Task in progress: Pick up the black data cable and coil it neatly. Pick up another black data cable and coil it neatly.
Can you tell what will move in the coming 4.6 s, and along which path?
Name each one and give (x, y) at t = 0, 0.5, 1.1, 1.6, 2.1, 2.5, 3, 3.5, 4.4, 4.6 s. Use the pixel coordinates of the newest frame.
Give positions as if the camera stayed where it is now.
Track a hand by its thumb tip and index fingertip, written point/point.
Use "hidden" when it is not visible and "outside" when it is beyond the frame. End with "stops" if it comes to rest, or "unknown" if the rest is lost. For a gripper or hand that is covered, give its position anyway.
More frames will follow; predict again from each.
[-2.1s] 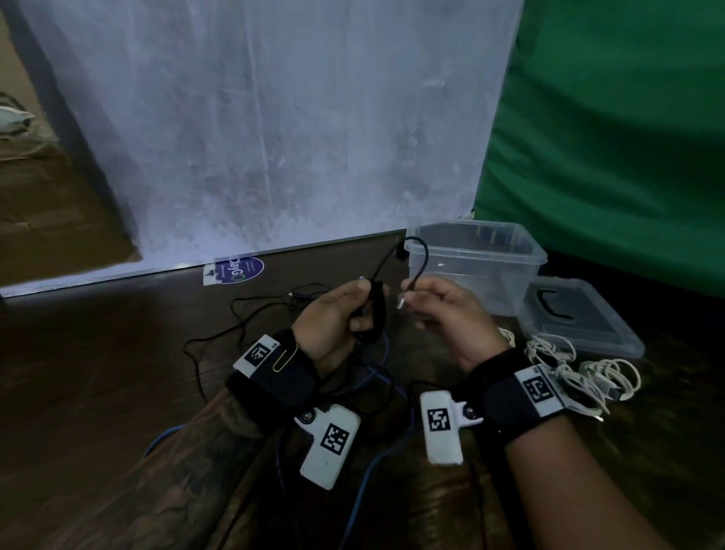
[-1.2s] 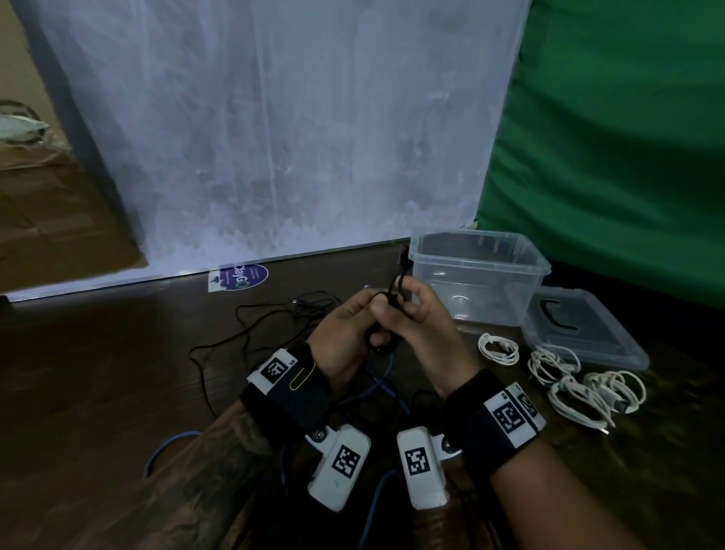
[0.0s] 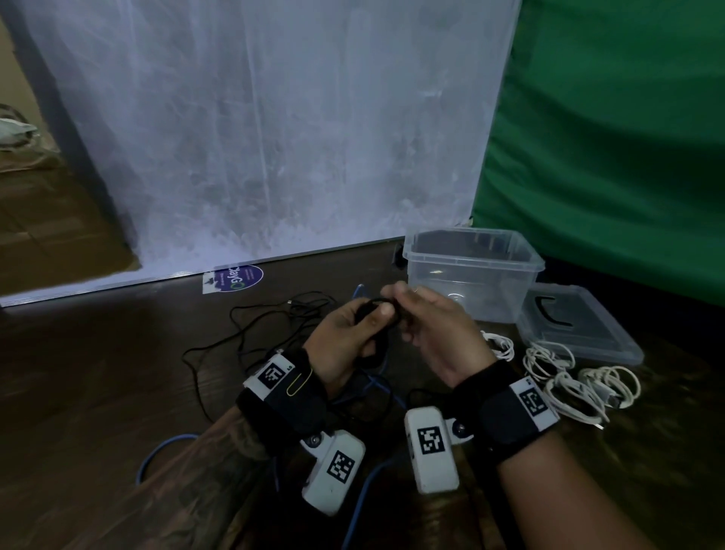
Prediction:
black data cable: (376, 329) (382, 330) (382, 329) (379, 323) (359, 301) (357, 303) (376, 318) (438, 350) (442, 361) (442, 361)
black data cable: hidden hidden hidden hidden hidden (369, 407) (369, 407) (354, 384) (381, 189) (394, 172)
left hand: (393, 305)/(392, 313) (380, 315)/(388, 317) (378, 311)/(395, 300) (374, 307)/(386, 296) (349, 284)/(357, 274) (347, 287)/(356, 281) (366, 302)/(371, 300) (338, 368)/(346, 360) (300, 262)/(302, 272) (277, 263)/(282, 276)
right hand: (399, 286)/(384, 291) (457, 273)/(457, 266) (399, 300)/(397, 303) (387, 288)/(365, 302) (375, 313)/(369, 305) (385, 318)/(384, 319) (394, 327)/(397, 319) (443, 356)/(447, 351) (486, 147)/(469, 155) (548, 115)/(535, 120)

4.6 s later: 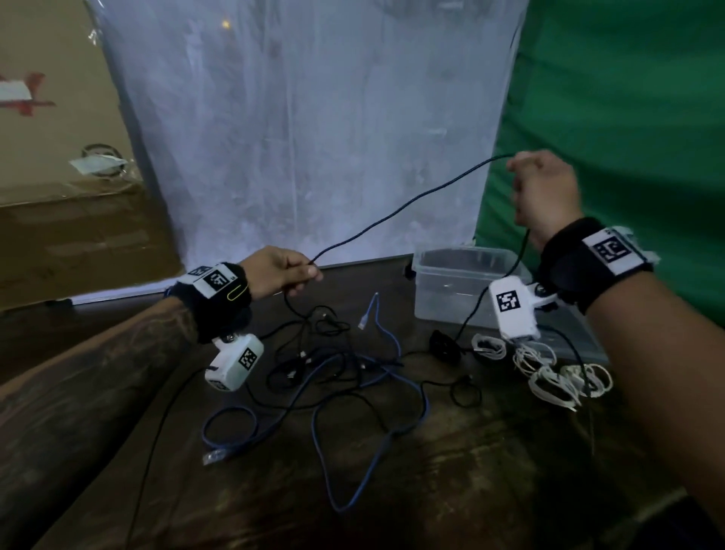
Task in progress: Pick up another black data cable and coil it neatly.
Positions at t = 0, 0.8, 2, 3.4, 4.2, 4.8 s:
black data cable: (408, 204) (369, 188) (368, 240) (374, 318) (352, 311) (372, 294)
left hand: (314, 269)/(318, 279) (368, 186)/(368, 202) (368, 251)/(360, 271) (378, 314)/(390, 326) (349, 299)/(359, 293) (363, 286)/(374, 282)
right hand: (521, 163)/(511, 167) (379, 185)/(382, 207) (384, 231)/(394, 247) (386, 305)/(386, 313) (364, 331)/(359, 333) (395, 308)/(385, 310)

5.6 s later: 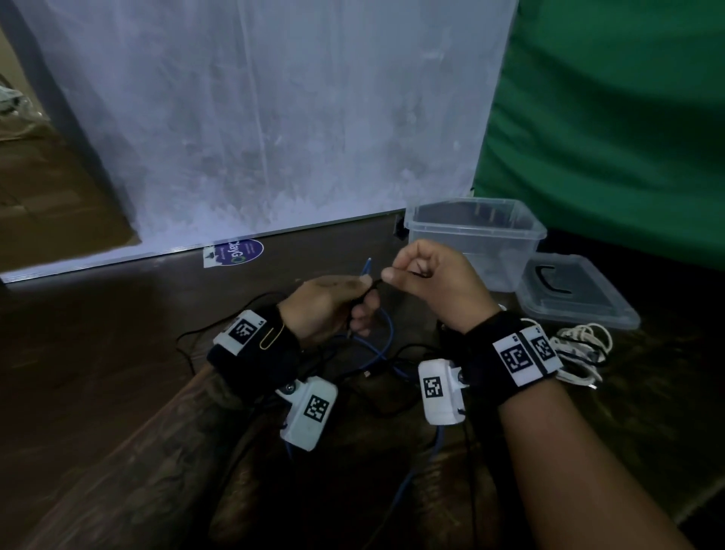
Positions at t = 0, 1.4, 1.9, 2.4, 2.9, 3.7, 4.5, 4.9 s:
black data cable: (367, 293) (348, 275) (328, 274) (362, 297) (329, 256) (353, 299) (264, 237) (345, 269)
left hand: (369, 278)/(377, 303) (340, 250)/(334, 270) (323, 254)/(336, 248) (369, 283)/(384, 300) (314, 232)/(331, 228) (378, 279)/(369, 305) (237, 224)/(243, 225) (339, 249)/(341, 265)
right hand: (383, 273)/(397, 274) (374, 245)/(370, 260) (340, 312)/(328, 321) (378, 272)/(385, 279) (353, 317)/(334, 315) (378, 263)/(377, 276) (400, 300)/(390, 303) (411, 234)/(376, 246)

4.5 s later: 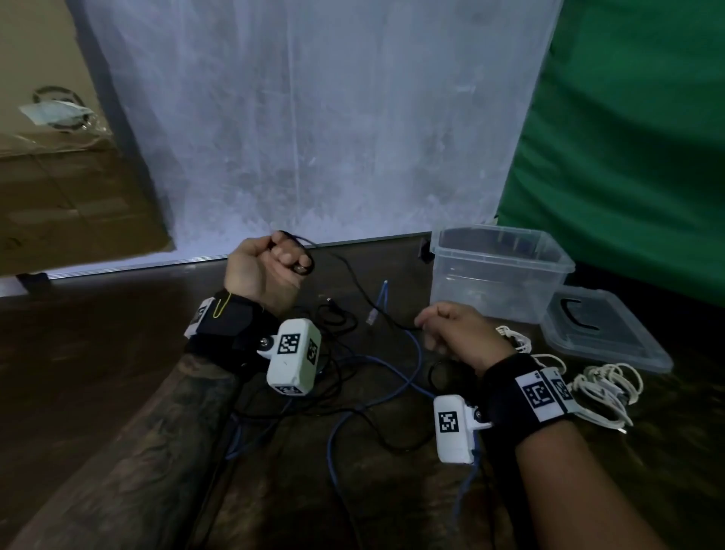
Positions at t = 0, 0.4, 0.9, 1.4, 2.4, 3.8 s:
black data cable: (298, 254) (374, 290) (360, 282) (385, 315) (365, 294) (382, 327)
left hand: (274, 240)/(280, 242) (370, 271)/(372, 286) (349, 255)/(367, 252) (394, 298)/(395, 322) (373, 278)/(378, 291) (365, 290)/(368, 317)
right hand: (424, 324)/(414, 326) (441, 260)/(405, 270) (382, 324)/(371, 321) (403, 306)/(411, 326) (388, 305)/(380, 325) (396, 312)/(375, 306)

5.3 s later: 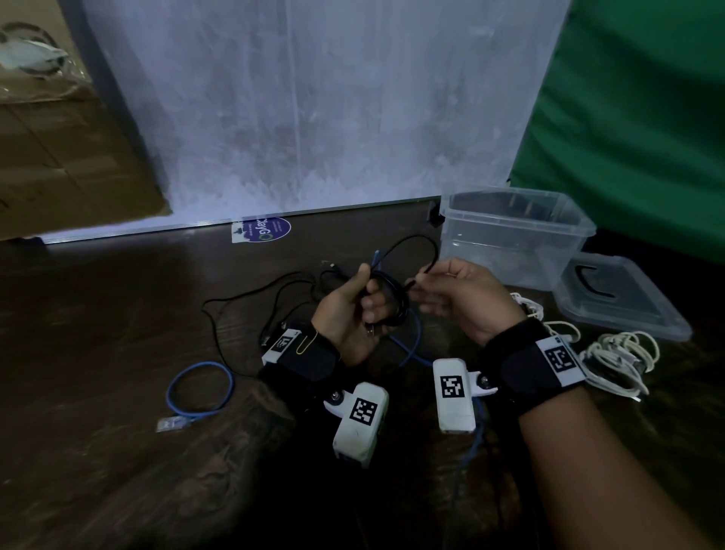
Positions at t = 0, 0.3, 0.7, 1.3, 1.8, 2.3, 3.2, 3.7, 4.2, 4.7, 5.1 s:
black data cable: (390, 297) (390, 298) (407, 308) (419, 316) (409, 303) (433, 332) (403, 299) (414, 302) (407, 303) (427, 310) (405, 292)
left hand: (367, 265)/(372, 289) (364, 268)/(372, 291) (384, 272)/(390, 296) (419, 291)/(418, 303) (408, 271)/(416, 296) (427, 288)/(427, 317) (391, 276)/(403, 279) (403, 282)/(409, 291) (406, 280)/(415, 287) (418, 294)/(418, 301) (392, 278)/(404, 283)
right hand: (417, 278)/(422, 272) (399, 283)/(401, 271) (390, 274)/(408, 270) (416, 256)/(414, 272) (415, 263)/(405, 263) (503, 218)/(499, 212) (405, 275)/(401, 260) (412, 255)/(419, 275) (417, 264)/(406, 266) (470, 231)/(470, 249) (433, 272)/(422, 266)

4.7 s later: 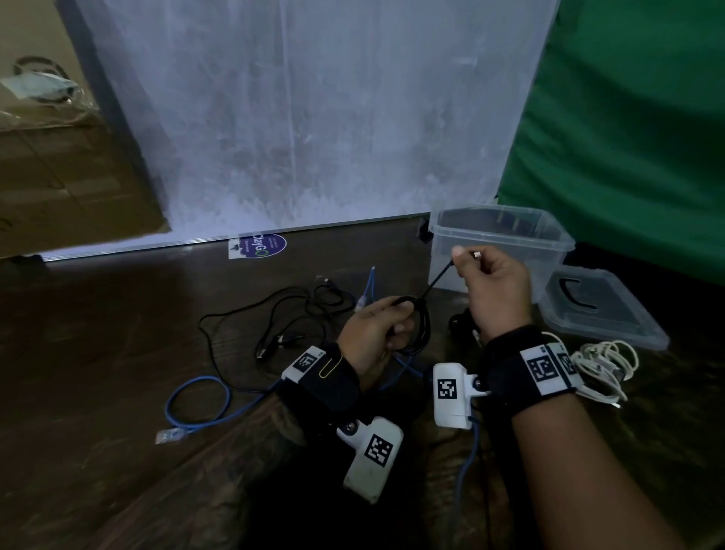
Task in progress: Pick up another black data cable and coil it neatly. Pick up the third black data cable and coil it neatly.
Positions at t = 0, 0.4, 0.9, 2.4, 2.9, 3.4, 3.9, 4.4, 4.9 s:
black data cable: (416, 322) (395, 305) (393, 307) (439, 292) (424, 316) (435, 327) stops
black data cable: (274, 307) (274, 307) (274, 307) (274, 307) (358, 332) (379, 169) (374, 206) (390, 186) (355, 206)
left hand: (407, 307)/(407, 314) (383, 292)/(394, 297) (384, 294)/(397, 291) unknown
right hand: (455, 247)/(455, 264) (421, 286)/(411, 280) (383, 297)/(385, 315) (453, 297)/(457, 288) (423, 312)/(433, 311) (444, 141)/(439, 162) (381, 184)/(384, 172) (484, 137)/(472, 158) (367, 221)/(375, 221)

